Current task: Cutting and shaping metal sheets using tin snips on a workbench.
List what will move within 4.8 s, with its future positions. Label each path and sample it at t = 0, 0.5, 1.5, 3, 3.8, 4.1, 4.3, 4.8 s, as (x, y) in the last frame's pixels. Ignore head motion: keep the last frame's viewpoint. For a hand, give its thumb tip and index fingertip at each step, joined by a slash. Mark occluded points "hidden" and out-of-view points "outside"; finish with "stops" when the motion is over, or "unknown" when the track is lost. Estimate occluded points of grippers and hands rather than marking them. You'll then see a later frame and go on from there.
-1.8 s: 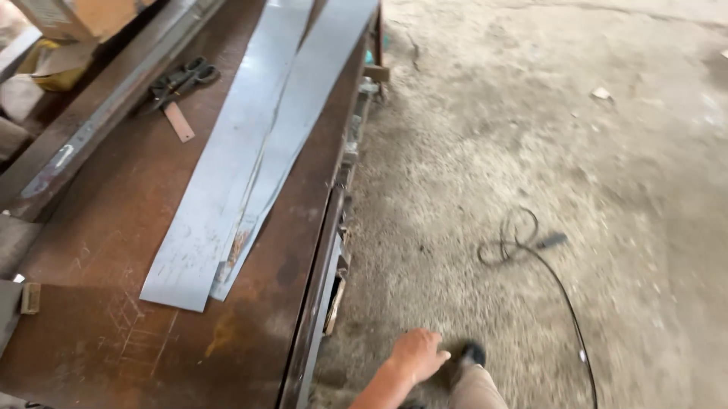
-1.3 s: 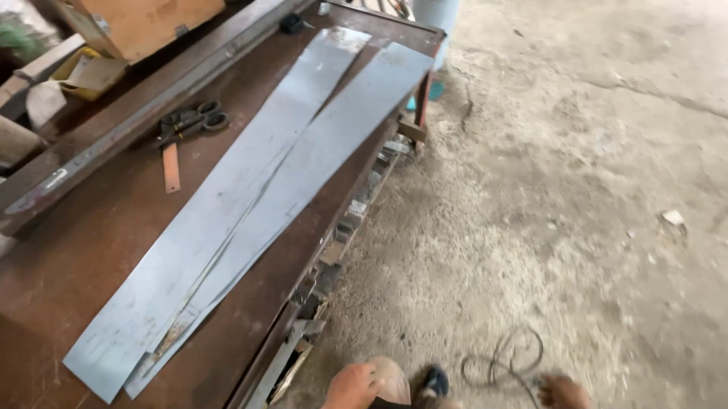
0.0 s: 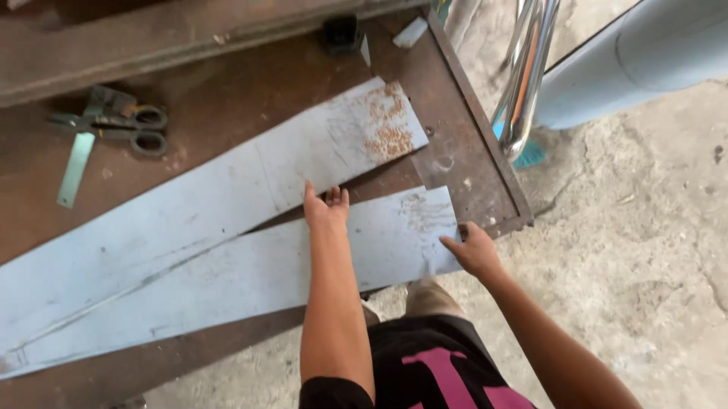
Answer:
tin snips: (116, 127) (116, 127) (116, 127) (349, 226) (428, 300) (424, 295) (408, 279) (405, 275)
long metal sheet with rusty end: (205, 210) (203, 226) (153, 301) (166, 277) (209, 245) stops
stacked long grey metal sheets: (256, 273) (245, 286) (234, 284) stops
left hand: (303, 182)/(319, 195) (282, 200)/(284, 203) (245, 307)/(244, 306) (308, 276)/(323, 279) (356, 222)/(368, 233) (359, 213)/(371, 224) (363, 217)/(376, 231) (360, 212)/(365, 195)
right hand: (438, 243)/(454, 232) (445, 234)/(461, 234) (344, 180)/(355, 187) (377, 256)/(383, 240) (437, 327)/(442, 339) (427, 317)/(432, 331) (408, 297)/(414, 315) (401, 290)/(411, 311)

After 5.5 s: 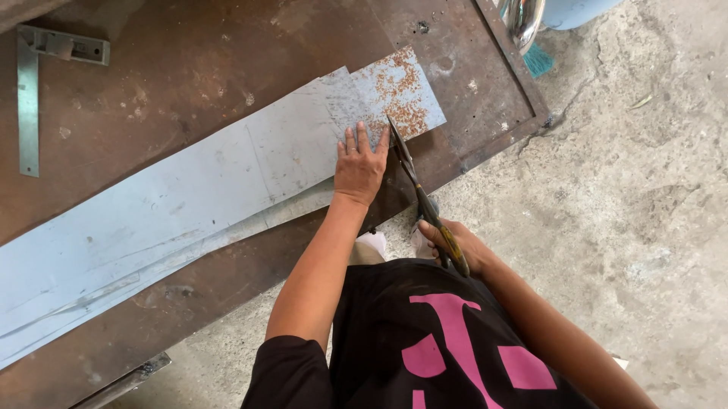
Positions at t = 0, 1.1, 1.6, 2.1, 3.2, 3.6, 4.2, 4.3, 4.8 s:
tin snips: (425, 202) (420, 194) (417, 184) (416, 185) (409, 166) (415, 169) (455, 181) (457, 177) (493, 185)
long metal sheet with rusty end: (205, 191) (202, 188) (200, 186) (204, 184) (201, 195) (184, 206) (198, 227) (199, 225) (264, 240)
left hand: (373, 146)/(388, 124) (373, 141)/(372, 117) (375, 143)/(375, 121) (374, 142)/(376, 123) (375, 151)/(381, 129) (369, 176)/(371, 153) (370, 211)/(377, 211) (368, 209)/(373, 214) (386, 249)/(391, 254)
right hand: (422, 223)/(429, 241) (416, 213)/(429, 238) (413, 212)/(427, 231) (411, 212)/(427, 230) (404, 193)/(420, 208) (427, 198)/(445, 210) (477, 200)/(497, 207) (484, 197)/(504, 203) (522, 196)/(540, 201)

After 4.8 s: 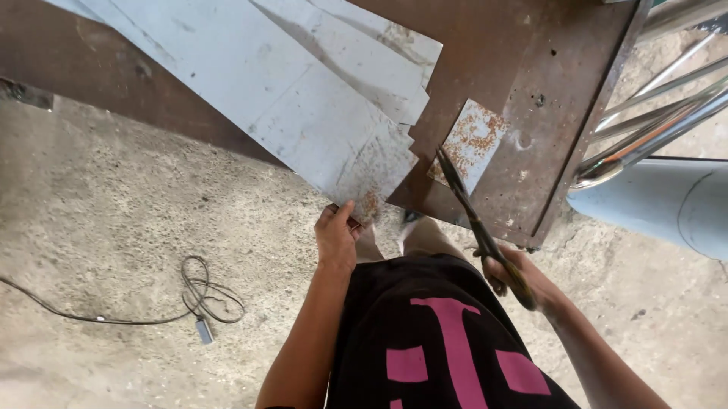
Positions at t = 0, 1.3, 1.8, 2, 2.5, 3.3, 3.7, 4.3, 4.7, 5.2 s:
tin snips: (480, 229) (477, 233) (472, 237) (452, 239) (432, 246) (440, 226) (439, 228) (482, 237) (479, 242) (494, 241)
long metal sheet with rusty end: (267, 91) (330, 173) (327, 179) (328, 178) (331, 166) (336, 165) (334, 167) (327, 177) (335, 163) (348, 154)
left hand: (349, 201)/(347, 210) (361, 246)/(367, 240) (354, 240)/(368, 232) (350, 240)/(365, 231) (351, 233)/(365, 224) (352, 230)/(367, 219) (349, 231)/(365, 220) (380, 212)/(390, 211) (407, 199)/(419, 202) (431, 194)/(433, 193)
right hand: (480, 260)/(484, 276) (508, 263)/(513, 253) (491, 263)/(498, 259) (470, 264)/(465, 249) (447, 280)/(418, 240) (456, 254)/(451, 239) (456, 258)/(453, 243) (508, 277)/(492, 262) (505, 284)/(480, 276) (504, 282)/(489, 277)

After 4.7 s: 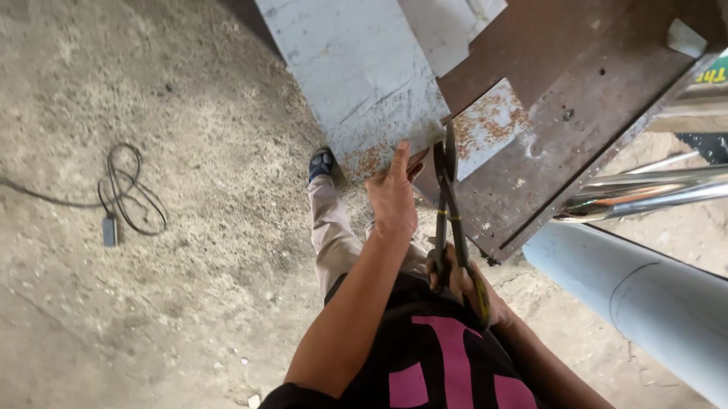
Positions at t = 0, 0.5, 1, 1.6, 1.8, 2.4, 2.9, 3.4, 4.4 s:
tin snips: (452, 222) (462, 232) (441, 256) (412, 257) (412, 254) (414, 251) (414, 247) (452, 293) (523, 100)
long metal sheet with rusty end: (355, 77) (378, 69) (354, 61) (314, 25) (312, 22) (315, 30) (314, 38) (335, 48) (349, 20)
left hand: (402, 155)/(408, 167) (431, 155)/(429, 162) (398, 178)/(415, 178) (387, 182)/(405, 188) (387, 181)/(405, 187) (389, 179)/(405, 187) (389, 177)/(407, 186) (387, 171)/(401, 176) (382, 121)/(381, 123)
right hand: (457, 269)/(432, 257) (453, 270)/(437, 265) (435, 306)/(425, 282) (395, 292)/(389, 289) (394, 292)/(392, 277) (393, 285)/(396, 274) (392, 281)/(400, 271) (444, 333)/(435, 318) (569, 113)/(563, 119)

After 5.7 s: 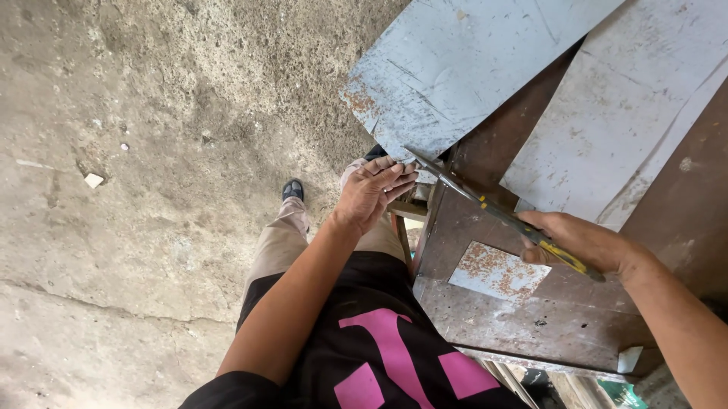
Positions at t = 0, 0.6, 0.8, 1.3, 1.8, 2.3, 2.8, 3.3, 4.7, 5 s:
tin snips: (500, 212) (506, 215) (506, 212) (509, 211) (539, 282) (471, 386) (426, 370) (418, 322) (543, 254) (535, 253)
long metal sheet with rusty end: (472, 62) (490, 63) (497, 57) (496, 52) (481, 62) (473, 16) (560, 38) (614, 77) outside outside
left hand: (396, 170)/(397, 164) (405, 169)/(405, 163) (407, 168)/(408, 163) (416, 160)/(405, 171) (422, 175)/(415, 185) (414, 232)/(403, 230) (448, 170)/(444, 157) (479, 179)/(477, 173) (584, 238)/(555, 227) (589, 242)/(560, 228)
right hand: (520, 253)/(519, 247) (520, 254)/(518, 239) (526, 253)/(515, 231) (536, 244)/(523, 218) (576, 338)/(525, 318) outside/(431, 403) outside/(388, 369) (389, 336)/(378, 332) (539, 246)/(505, 211) (531, 243)/(498, 214)

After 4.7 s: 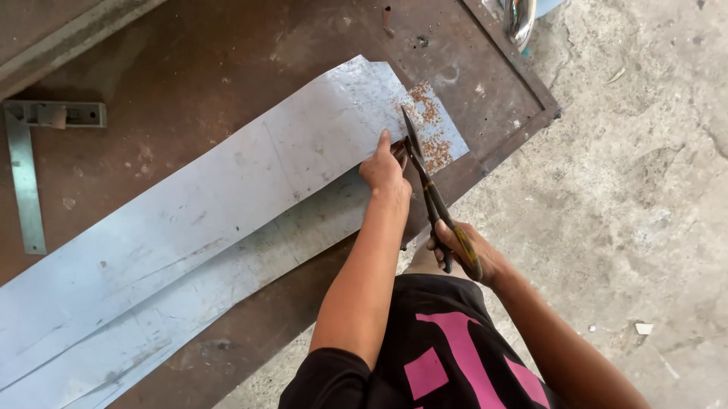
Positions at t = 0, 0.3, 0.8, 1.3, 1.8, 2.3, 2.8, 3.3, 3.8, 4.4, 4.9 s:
tin snips: (435, 195) (436, 193) (435, 195) (435, 190) (429, 185) (426, 183) (422, 176) (422, 175) (422, 175) (450, 213) (401, 252)
long metal sheet with rusty end: (193, 216) (194, 215) (194, 213) (196, 216) (194, 215) (206, 205) (206, 203) (206, 203) (205, 210) (151, 244) (151, 244)
left hand: (382, 132)/(390, 146) (383, 131)/(389, 146) (382, 131)/(384, 147) (374, 131)/(386, 149) (371, 128)/(387, 141) (373, 132)/(389, 143) (376, 132)/(391, 144) (377, 135)/(392, 147) (376, 136)/(391, 147) (336, 201)/(347, 202) (178, 288)/(195, 278)
right hand: (437, 219)/(434, 248) (438, 218)/(437, 244) (433, 219)/(443, 240) (426, 213)/(435, 235) (419, 207)/(430, 228) (419, 215)/(428, 229) (416, 211)/(422, 224) (415, 219)/(411, 222) (417, 210)/(414, 218) (467, 248)/(475, 266) (425, 279)/(450, 284)

